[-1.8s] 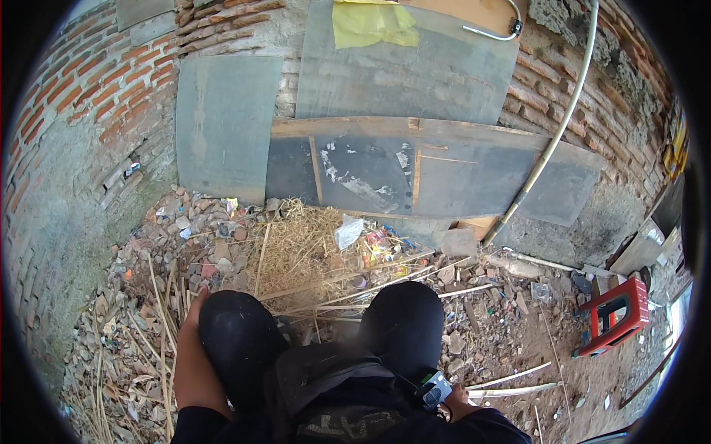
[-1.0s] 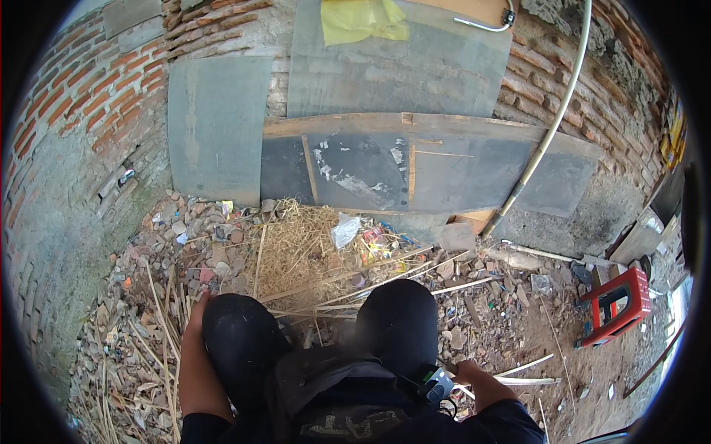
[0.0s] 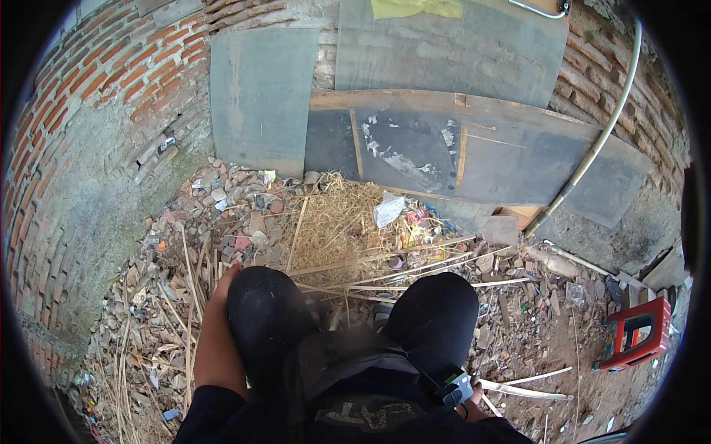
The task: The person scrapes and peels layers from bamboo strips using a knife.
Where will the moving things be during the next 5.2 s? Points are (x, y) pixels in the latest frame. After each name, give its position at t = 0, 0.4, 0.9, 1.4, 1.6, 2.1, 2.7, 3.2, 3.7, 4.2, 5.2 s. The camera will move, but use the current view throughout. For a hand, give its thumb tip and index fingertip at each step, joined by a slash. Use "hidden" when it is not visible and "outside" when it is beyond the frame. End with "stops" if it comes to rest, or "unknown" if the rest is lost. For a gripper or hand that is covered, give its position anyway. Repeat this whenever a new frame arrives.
long knife with wooden handle: hidden hidden hidden hidden hidden (502, 359) (520, 355) (580, 241) (479, 109) (318, 192) (288, 237)
long flat bamboo strip: (494, 386) (501, 391) (502, 390) (499, 384) (502, 385) (501, 383) (515, 365) (566, 269) (497, 136) (321, 128) (292, 227)
left hand: (236, 259)/(254, 269) (238, 257)/(256, 268) (238, 259)/(257, 270) (233, 262)/(252, 272) (239, 260)/(258, 271) (239, 257)/(258, 270) (231, 256)/(238, 263) (302, 218)/(294, 203) (369, 238)/(349, 198) (268, 267)/(256, 267) (254, 355)/(244, 360)
right hand: (467, 380)/(472, 383) (467, 370)/(471, 373) (474, 370)/(474, 371) (474, 381)/(473, 379) (474, 382)/(477, 378) (480, 368)/(479, 374) (502, 354)/(505, 356) (536, 269)/(552, 265) (436, 179)/(458, 164) (342, 221)/(344, 197) (354, 240)/(350, 234)

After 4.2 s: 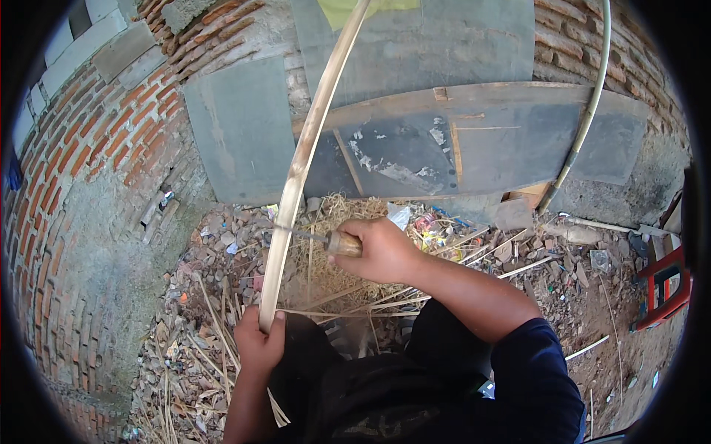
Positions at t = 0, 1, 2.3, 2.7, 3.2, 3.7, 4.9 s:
long knife with wooden handle: (311, 235) (297, 276) (294, 270) (294, 312) (294, 283) (295, 270) (289, 321)
long flat bamboo strip: (298, 172) (306, 264) (305, 255) (306, 255) (298, 248) stops
left hand: (281, 314)/(270, 314) (287, 392)/(278, 396) (289, 390)/(278, 396) (288, 391)/(276, 395) (286, 388)/(275, 395) (281, 387)/(274, 395) (265, 381)/(272, 396)
right hand: (341, 260)/(338, 234) (362, 268)/(357, 263) (359, 263)/(355, 256) (352, 282)/(348, 278) (355, 270)/(351, 264) (357, 269)/(357, 257) (346, 287)/(340, 283)

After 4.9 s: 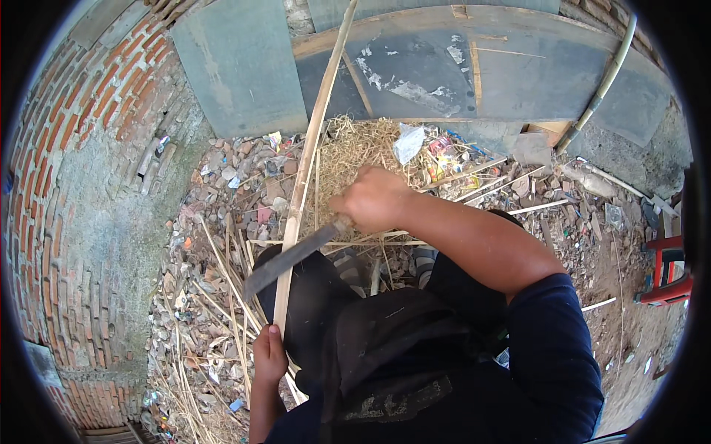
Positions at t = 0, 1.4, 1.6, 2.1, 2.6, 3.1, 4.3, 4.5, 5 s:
long knife with wooden handle: (297, 254) (298, 236) (293, 192) (295, 197) (311, 192) (309, 180) (301, 178) (296, 193) (308, 175)
right hand: (360, 212)/(353, 207) (365, 188)/(361, 183) (370, 182)/(365, 171) (363, 183)/(361, 179) (383, 166)/(382, 157) (381, 161)/(376, 156) (377, 170)/(375, 161) (372, 188)/(371, 182) (385, 166)/(382, 157)

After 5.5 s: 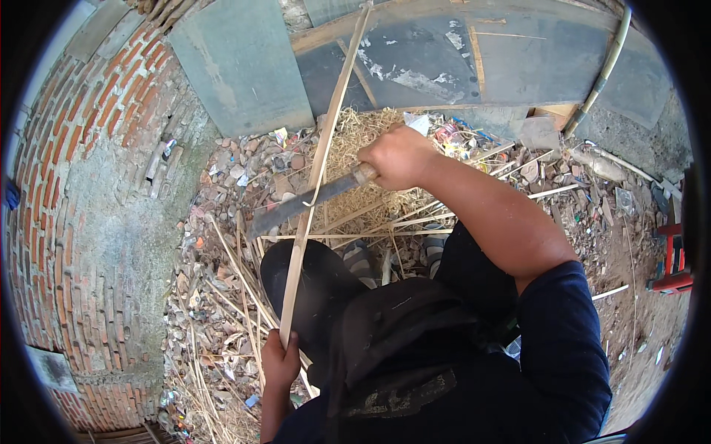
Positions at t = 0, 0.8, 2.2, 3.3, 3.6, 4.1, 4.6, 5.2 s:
long knife with wooden handle: (312, 199) (308, 199) (313, 161) (314, 157) (318, 157) (310, 201) (318, 154) (308, 168)
long flat bamboo strip: (317, 170) (317, 164) (323, 159) (322, 161) (326, 159) (325, 164) (336, 164) (331, 166)
right hand: (381, 173)/(377, 168) (386, 177)/(377, 170) (392, 153)/(389, 143) (396, 154)/(390, 144) (398, 156)/(392, 146) (383, 180)/(377, 171) (396, 155)/(395, 146) (384, 159)/(381, 151)

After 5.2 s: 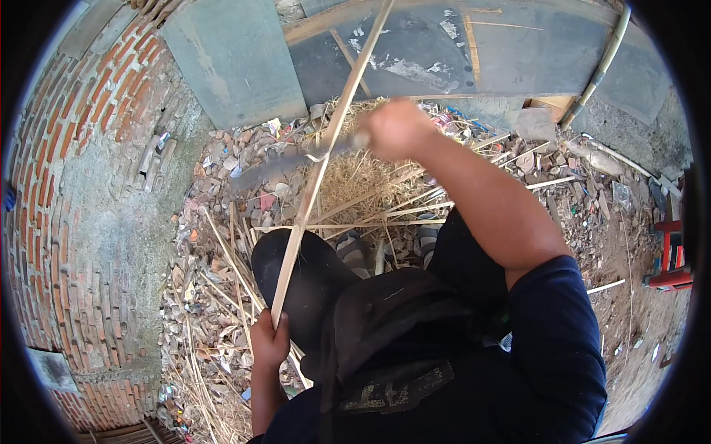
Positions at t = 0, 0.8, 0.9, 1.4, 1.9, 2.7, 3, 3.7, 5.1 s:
long knife with wooden handle: (300, 158) (302, 208) (305, 135) (302, 136) (307, 127) (322, 134) (304, 136) (311, 118) (302, 181)
long flat bamboo strip: (323, 155) (332, 155) (327, 154) (324, 153) (317, 155) (321, 148) (304, 147) (309, 144) (316, 146)
right hand: (377, 148)/(373, 139) (372, 172)/(365, 166) (385, 139)/(381, 131) (384, 145)/(381, 134) (386, 133)/(385, 127) (395, 125)/(394, 117) (385, 137)/(383, 130) (393, 131)/(389, 120) (380, 159)/(374, 152)

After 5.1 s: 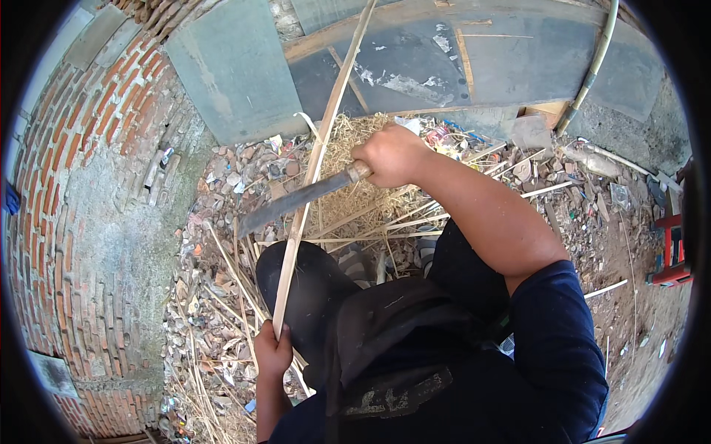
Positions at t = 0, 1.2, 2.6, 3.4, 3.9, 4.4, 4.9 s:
long knife with wooden handle: (302, 196) (305, 212) (309, 151) (305, 218) (327, 125) (322, 124) (318, 145)
right hand: (376, 173)/(371, 167) (373, 178)/(368, 172) (384, 152)/(380, 147) (373, 181)/(368, 176) (393, 155)/(390, 150) (394, 146)/(389, 139) (390, 157)/(389, 150)

